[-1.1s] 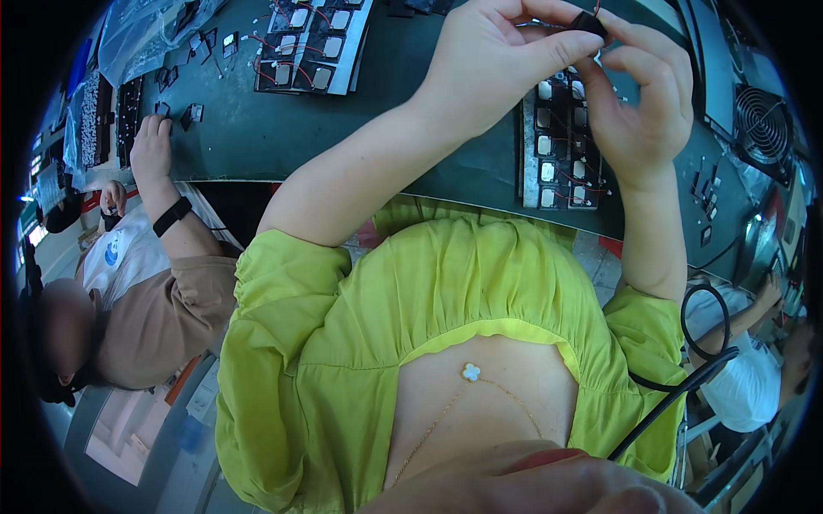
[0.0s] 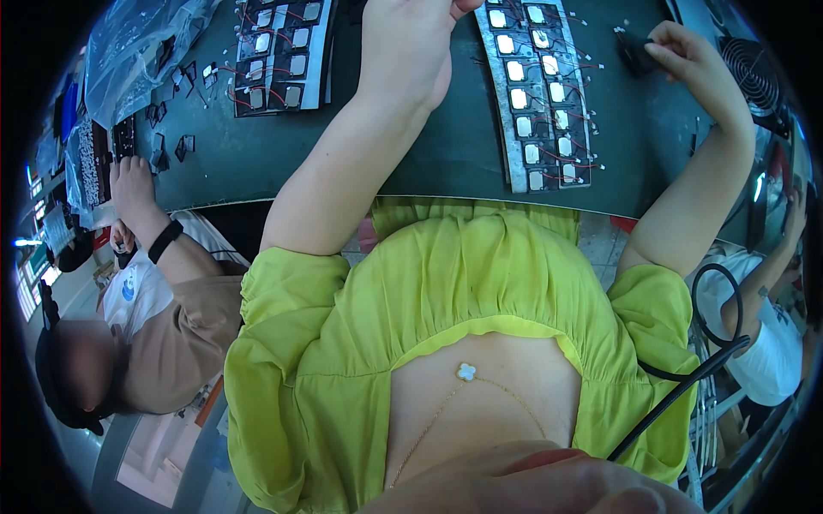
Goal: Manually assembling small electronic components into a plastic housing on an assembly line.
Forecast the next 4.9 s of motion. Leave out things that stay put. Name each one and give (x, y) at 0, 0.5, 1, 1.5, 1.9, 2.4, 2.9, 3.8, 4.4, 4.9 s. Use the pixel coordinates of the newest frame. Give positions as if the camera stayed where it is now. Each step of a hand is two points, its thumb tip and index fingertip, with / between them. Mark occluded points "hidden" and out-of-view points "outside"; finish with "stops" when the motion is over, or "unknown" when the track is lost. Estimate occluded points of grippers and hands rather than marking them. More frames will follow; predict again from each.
black speaker module with wires: hidden hidden hidden (536, 13) (546, 20) (549, 25) (552, 30) (546, 37) (545, 43) (533, 28)
left hand: outside outside outside (507, 0)/outside (525, 6)/outside (537, 17)/(533, 4) (545, 22)/(538, 7) (551, 32)/(541, 16) (550, 44)/(540, 29) (553, 62)/(548, 42)
right hand: (643, 42)/(643, 46) (624, 13)/(632, 18) (581, 11)/(588, 13) (566, 28)/(564, 19) (592, 42)/(585, 29) (578, 35)/(582, 29) (591, 44)/(595, 41) (573, 29)/(582, 27) (575, 34)/(588, 33) outside

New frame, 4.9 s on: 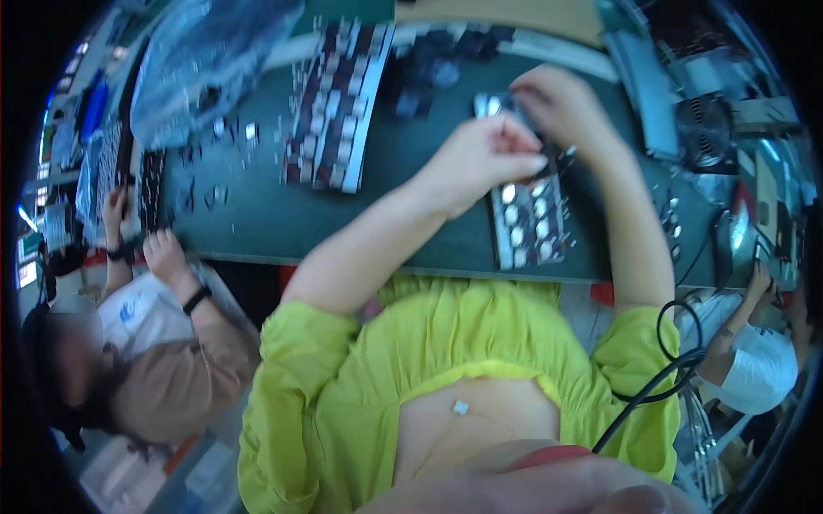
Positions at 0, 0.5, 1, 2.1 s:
black speaker module with wires: (522, 139) (513, 128) (494, 113) (512, 117)
left hand: (535, 166)/(532, 150) (508, 121)/(514, 105) (483, 100)/(486, 91) (504, 108)/(509, 100)
right hand: (527, 92)/(519, 83) (451, 80)/(457, 65) (516, 117)/(512, 104) (518, 134)/(526, 121)

